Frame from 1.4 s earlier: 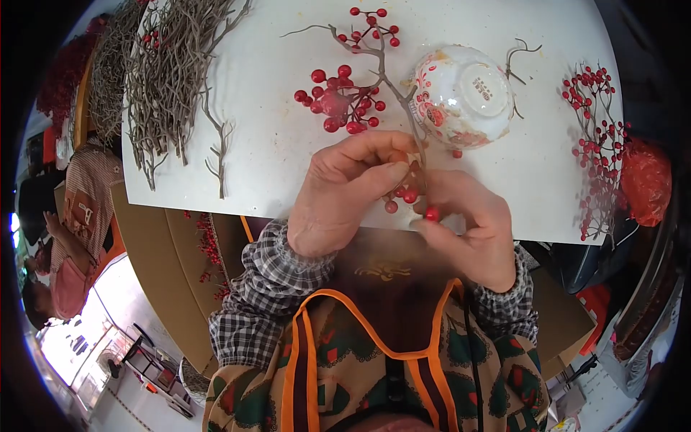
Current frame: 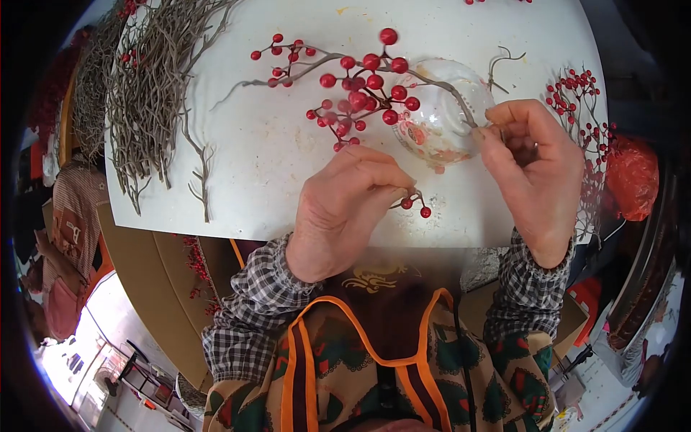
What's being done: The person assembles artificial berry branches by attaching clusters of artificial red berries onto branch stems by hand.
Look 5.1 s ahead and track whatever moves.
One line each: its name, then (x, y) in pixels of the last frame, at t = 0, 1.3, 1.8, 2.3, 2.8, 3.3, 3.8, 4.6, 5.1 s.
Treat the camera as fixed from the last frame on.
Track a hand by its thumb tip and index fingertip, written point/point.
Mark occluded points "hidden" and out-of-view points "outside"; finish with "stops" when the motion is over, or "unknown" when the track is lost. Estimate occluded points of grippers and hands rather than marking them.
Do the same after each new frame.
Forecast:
branch stem with red berries: (373, 71) (323, 174) (324, 183) (336, 179) (336, 177) (335, 179) (330, 179) (332, 170) (325, 166)
small red berry cluster: (413, 202) (410, 209) (410, 211) (413, 211) (415, 213) (415, 213) (414, 213) (411, 196) (407, 184)
left hand: (396, 194)/(406, 184) (410, 204)/(416, 194) (397, 208)/(412, 199) (394, 207)/(413, 197) (394, 207)/(412, 198) (392, 209)/(417, 200) (391, 208)/(415, 201) (397, 215)/(413, 197) (391, 203)/(405, 190)
right hand: (487, 134)/(494, 121) (440, 204)/(438, 190) (435, 209)/(431, 194) (445, 209)/(442, 193) (443, 211)/(441, 199) (444, 213)/(442, 201) (436, 214)/(433, 206) (439, 205)/(438, 196) (430, 207)/(430, 195)

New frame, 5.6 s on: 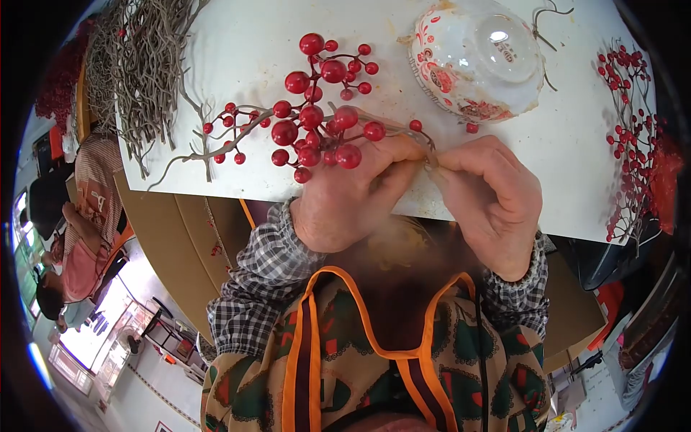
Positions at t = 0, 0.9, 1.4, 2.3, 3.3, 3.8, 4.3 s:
branch stem with red berries: (318, 121) (335, 110) (338, 93) (340, 85) (308, 91) (272, 111) (283, 102)
small red berry cluster: (421, 138) (428, 143) (424, 137) (427, 138) (411, 160) (371, 145) (370, 144)
left hand: (403, 164)/(418, 151) (410, 159)/(422, 144) (406, 156)/(416, 144) (409, 157)/(421, 138) (383, 169)/(390, 141) (370, 166)/(375, 145) (374, 163)/(382, 142)
right hand: (446, 175)/(444, 158) (454, 171)/(457, 153) (449, 168)/(456, 149) (453, 167)/(459, 147) (433, 176)/(441, 159) (406, 173)/(414, 154) (409, 168)/(417, 149)

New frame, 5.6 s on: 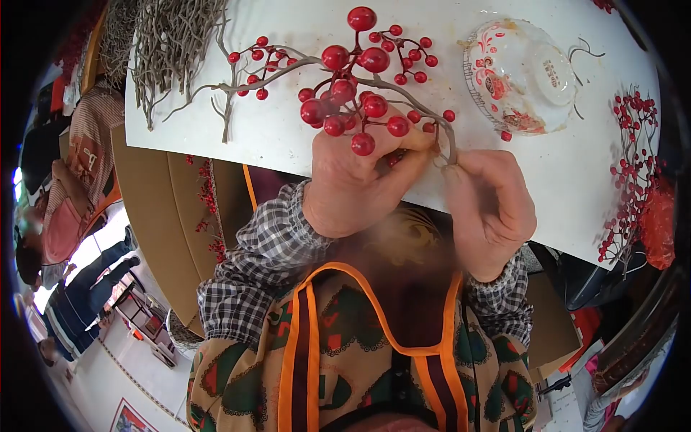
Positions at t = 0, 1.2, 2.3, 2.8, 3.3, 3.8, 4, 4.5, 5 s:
branch stem with red berries: (348, 79) (376, 48) (402, 38) (389, 45) (307, 73) (295, 63) (286, 68) (300, 69) (311, 67)
small red berry cluster: (428, 132) (435, 124) (435, 124) (426, 119) (404, 123) (402, 123) (402, 124) (403, 119) (404, 117)
left hand: (417, 150)/(424, 142) (430, 145)/(433, 137) (431, 143)/(436, 124) (417, 125)/(422, 105) (398, 124)/(409, 117) (394, 127)/(407, 127) (394, 130)/(407, 128) (403, 137)/(412, 129) (407, 141)/(413, 131)
right hand: (451, 172)/(463, 154) (458, 161)/(474, 147) (473, 154)/(482, 140) (469, 162)/(475, 149) (436, 161)/(447, 150) (429, 147)/(441, 136) (430, 151)/(443, 137) (433, 153)/(445, 136) (438, 154)/(450, 138)

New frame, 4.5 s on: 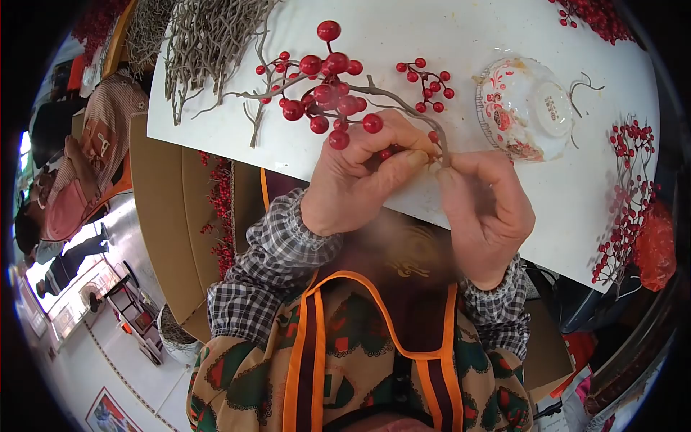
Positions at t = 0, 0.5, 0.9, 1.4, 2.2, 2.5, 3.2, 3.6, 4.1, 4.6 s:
branch stem with red berries: (337, 90) (346, 90) (371, 85) (371, 86) (372, 77) (365, 55) (414, 75) (430, 91) (421, 129) (455, 136)
small red berry cluster: (421, 144) (422, 142) (427, 141) (426, 140) (421, 133) (415, 127) (465, 167) (482, 194) (489, 183) (485, 177)
small red berry cluster: (428, 84) (428, 84) (428, 84) (428, 84) (428, 84) (428, 84) (428, 84) (409, 127) (385, 180) (378, 208)
left hand: (420, 160)/(428, 153) (423, 163)/(429, 155) (421, 164)/(431, 152) (421, 162)/(429, 151) (418, 154)/(431, 136) (403, 136)/(409, 112) (378, 172)/(383, 136) (405, 110)/(410, 88) (377, 194)/(378, 181) (387, 219)/(391, 189)
right hand: (445, 175)/(456, 161) (448, 176)/(460, 163) (455, 175)/(466, 165) (451, 173)/(462, 164) (462, 193)/(476, 164) (466, 193)/(475, 161) (546, 204)/(541, 188) (571, 225)/(556, 213) (574, 183)/(571, 177) (557, 163)/(550, 165)

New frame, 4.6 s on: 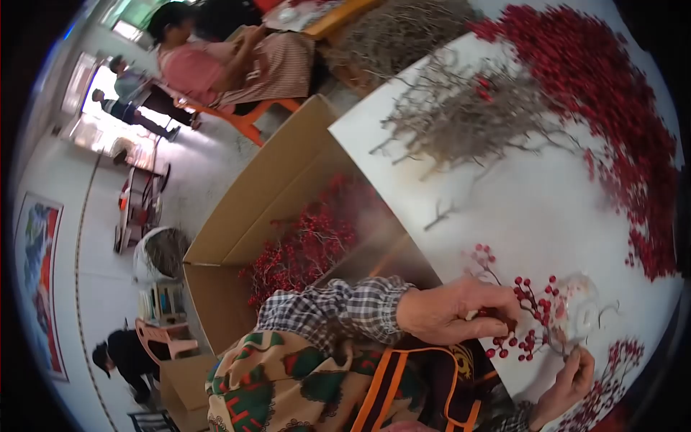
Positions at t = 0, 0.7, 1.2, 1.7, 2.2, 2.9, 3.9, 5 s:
branch stem with red berries: (529, 308) (529, 298) (536, 283) (530, 283) (517, 287) (515, 289) (514, 289) (518, 281)
small red berry cluster: (529, 343) (535, 340) (542, 334) (537, 337) (521, 343) hidden hidden hidden
small red berry cluster: (499, 329) (515, 310) (522, 326) (529, 322) (522, 322) (515, 334) stops
left hand: (501, 338)/(509, 323) (521, 316)/(525, 289) (530, 338)/(539, 335) (531, 331)/(536, 325) (532, 336)/(533, 334) (523, 344)/(529, 342) stops
right hand: (577, 353)/(571, 354) (577, 352)/(581, 350) (583, 343)/(586, 341) (582, 338)/(584, 341) (551, 356)/(562, 352) (541, 355)/(550, 352) (538, 355)/(549, 353) (534, 352)/(544, 350)

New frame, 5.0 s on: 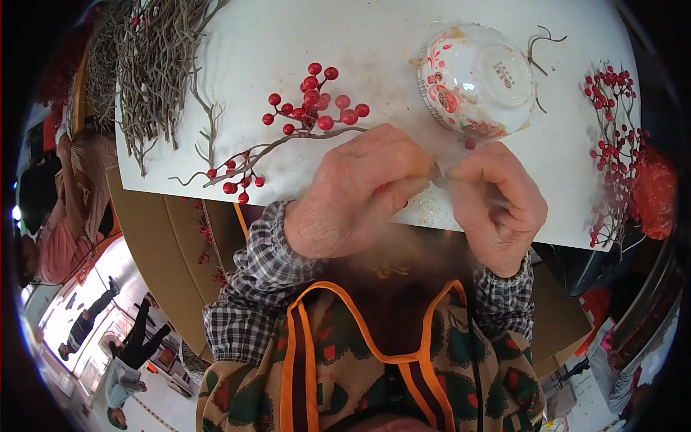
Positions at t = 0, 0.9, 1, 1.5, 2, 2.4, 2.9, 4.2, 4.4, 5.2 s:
branch stem with red berries: (318, 130) (317, 127) (318, 127) (317, 124) (322, 102) (373, 112) (616, 135) (622, 135) stops
small red berry cluster: (397, 194) hidden hidden hidden hidden (473, 215) hidden hidden hidden hidden
bare gray-brown branch stem: (209, 114) (209, 114) (209, 114) (209, 114) (209, 114) (209, 114) (209, 114) (635, 106) (666, 147) (610, 89)
left hand: (420, 186)/(424, 172) (422, 185)/(427, 171) (421, 185)/(429, 172) (421, 184)/(429, 172) (423, 176)/(435, 165) (438, 240)/(434, 152) (285, 146)/(280, 130) (470, 200)/(505, 170) (524, 203)/(555, 188) unknown
right hand: (451, 184)/(460, 172) (451, 179)/(460, 169) (452, 177)/(463, 171) (447, 181)/(452, 174) (465, 174)/(466, 159) (537, 177)/(541, 153) (660, 241)/(663, 226) (634, 248)/(644, 218) (648, 191)/(651, 142) (603, 106)/(590, 84)

